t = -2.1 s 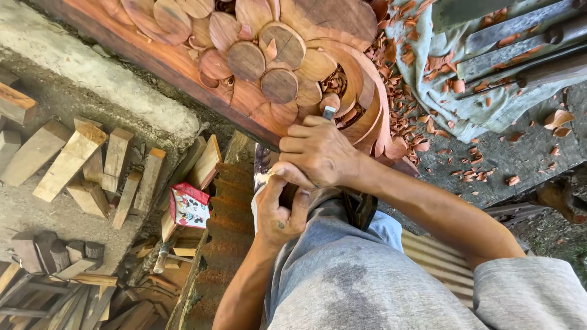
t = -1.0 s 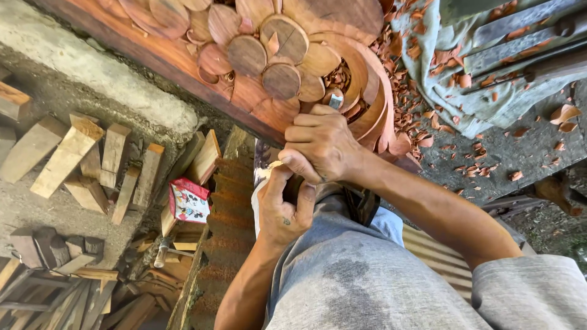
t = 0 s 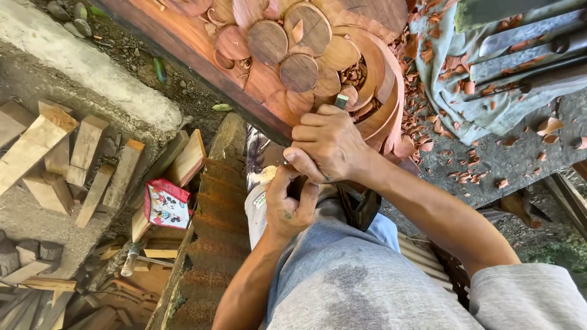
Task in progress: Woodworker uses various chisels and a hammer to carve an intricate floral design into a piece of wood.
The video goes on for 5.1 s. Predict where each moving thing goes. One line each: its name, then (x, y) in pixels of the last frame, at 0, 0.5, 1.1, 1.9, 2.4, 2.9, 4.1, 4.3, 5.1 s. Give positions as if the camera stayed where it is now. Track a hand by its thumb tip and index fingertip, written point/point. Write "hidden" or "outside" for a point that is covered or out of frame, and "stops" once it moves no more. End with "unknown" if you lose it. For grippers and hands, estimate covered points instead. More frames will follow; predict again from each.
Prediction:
flat chisel with dark wooden handle: (316, 147) (316, 142) (319, 141) (352, 209) (315, 159) (314, 146) (327, 146) (327, 196) (390, 154)
left hand: (312, 179)/(309, 175) (311, 175)/(308, 170) (312, 175)/(308, 169) (335, 240)/(335, 221) (306, 195)/(309, 179) (306, 183)/(304, 178) (310, 183)/(308, 174) (304, 223)/(312, 205) (362, 171)/(366, 161)
right hand: (287, 156)/(310, 157) (289, 152)/(309, 152) (290, 150)/(311, 152) (332, 209)/(340, 202) (290, 182)/(313, 165) (296, 156)/(313, 155) (311, 150)/(316, 151) (316, 204)/(315, 191) (392, 154)/(384, 151)

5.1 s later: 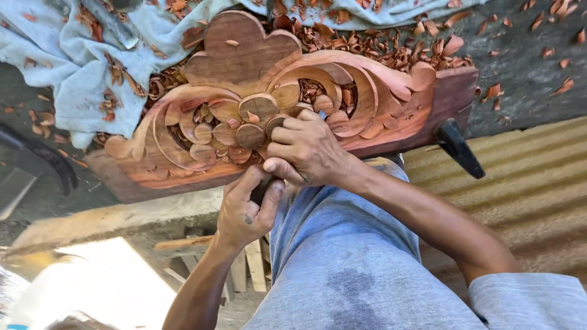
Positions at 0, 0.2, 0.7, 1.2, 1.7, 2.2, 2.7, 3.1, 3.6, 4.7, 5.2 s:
flat chisel with dark wooden handle: (288, 157) (291, 156) (296, 154) (306, 145) (299, 156) (300, 157) (298, 156) (300, 154) (378, 177) (377, 157) (330, 180)
left hand: (280, 183)/(276, 175) (282, 181)/(279, 172) (289, 179)/(286, 172) (296, 170)/(295, 164) (294, 186)/(295, 180) (300, 184)/(300, 179) (298, 183)/(303, 183) (301, 180)/(304, 180) (208, 169)/(209, 158) (212, 155)/(187, 140) (331, 211)/(326, 192)
right hand: (263, 167)/(281, 158) (266, 162)/(282, 156) (271, 158)/(287, 154) (282, 144)/(296, 146) (277, 173)/(293, 162) (278, 167)/(296, 165) (278, 169)/(297, 165) (281, 161)/(298, 161) (368, 153)/(378, 167) (375, 139)/(376, 130) (304, 211)/(311, 177)

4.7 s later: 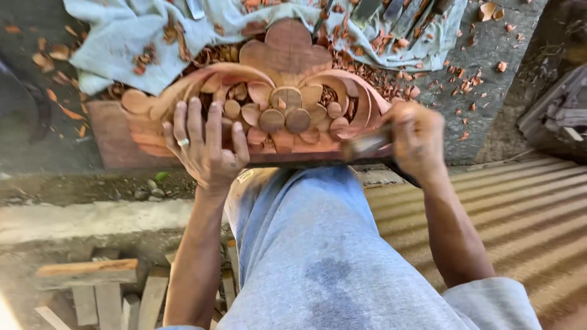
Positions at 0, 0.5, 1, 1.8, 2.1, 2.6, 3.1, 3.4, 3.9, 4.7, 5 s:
flat chisel with dark wooden handle: (390, 138) (340, 162) (323, 172) (321, 166) (319, 163) (313, 163) (311, 163) (307, 159) (308, 158) (347, 182) (319, 167)
left hand: (234, 124)/(214, 104) (333, 195)/(326, 181) (331, 189)/(327, 177) (324, 181)/(328, 178) (322, 179)/(326, 175) (319, 178)/(321, 172) (321, 177)/(319, 168) (318, 177)/(318, 168) (317, 175)/(316, 165) (349, 206)/(347, 191) (332, 185)/(336, 183)
right hand: (399, 115)/(385, 122) (325, 179)/(326, 156) (319, 197)/(308, 181) (311, 183)/(314, 173) (309, 179)/(315, 170) (302, 176)/(309, 170) (302, 171)/(305, 169) (302, 172)/(305, 168) (300, 166)/(303, 165) (339, 194)/(335, 182) (314, 192)/(312, 177)

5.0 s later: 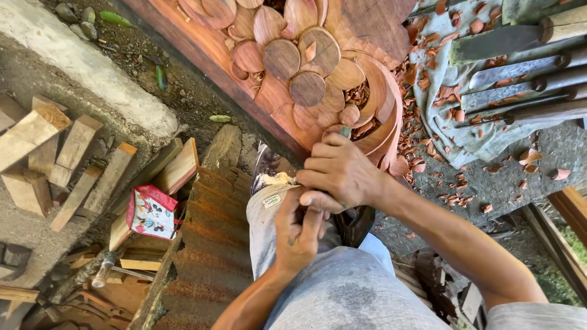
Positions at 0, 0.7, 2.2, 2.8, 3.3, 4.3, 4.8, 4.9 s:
flat chisel with dark wooden handle: (322, 177) (343, 180) (432, 224) (579, 164) outside hidden hidden hidden
left hand: (318, 203)/(322, 204) (335, 202)/(338, 202) (366, 202)/(368, 188) (399, 192)/(425, 153) (393, 189)/(422, 163) unknown
right hand: (301, 202)/(308, 181) (316, 197)/(328, 186) (449, 207)/(427, 196) (581, 179)/(573, 153) outside (484, 198)/(496, 183) (522, 186)/(534, 175) (540, 175)/(553, 164)

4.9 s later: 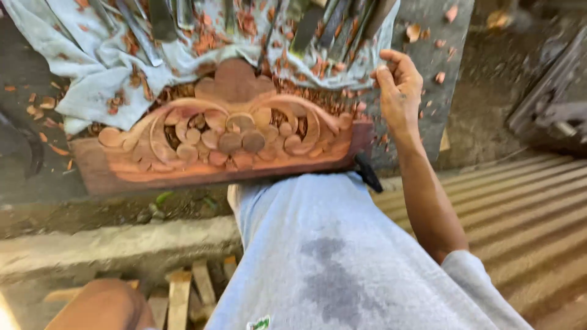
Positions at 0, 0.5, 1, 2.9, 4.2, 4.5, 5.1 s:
right hand: (380, 69)/(380, 57) (391, 46)/(392, 38) (391, 70)/(394, 60) outside (400, 163)/(420, 125) (409, 161)/(412, 125) (411, 163)/(411, 127)

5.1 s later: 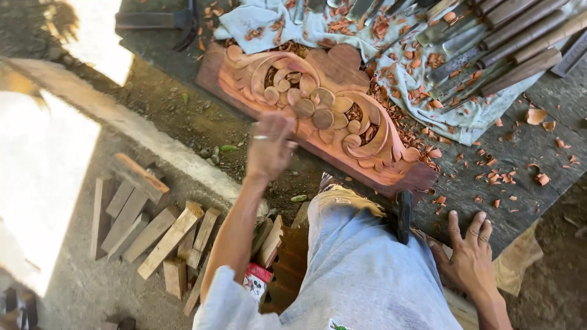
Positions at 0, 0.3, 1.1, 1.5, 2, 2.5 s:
left hand: (295, 143)/(294, 120) (318, 135)/(323, 101) (308, 146)/(305, 125) (308, 157)/(307, 135) (308, 157)/(301, 133) (300, 155)/(291, 143)
right hand: (432, 245)/(453, 212) (423, 246)/(450, 214) (419, 245)/(456, 214) (420, 246)/(454, 215) (417, 241)/(451, 209) (438, 209)/(448, 196)

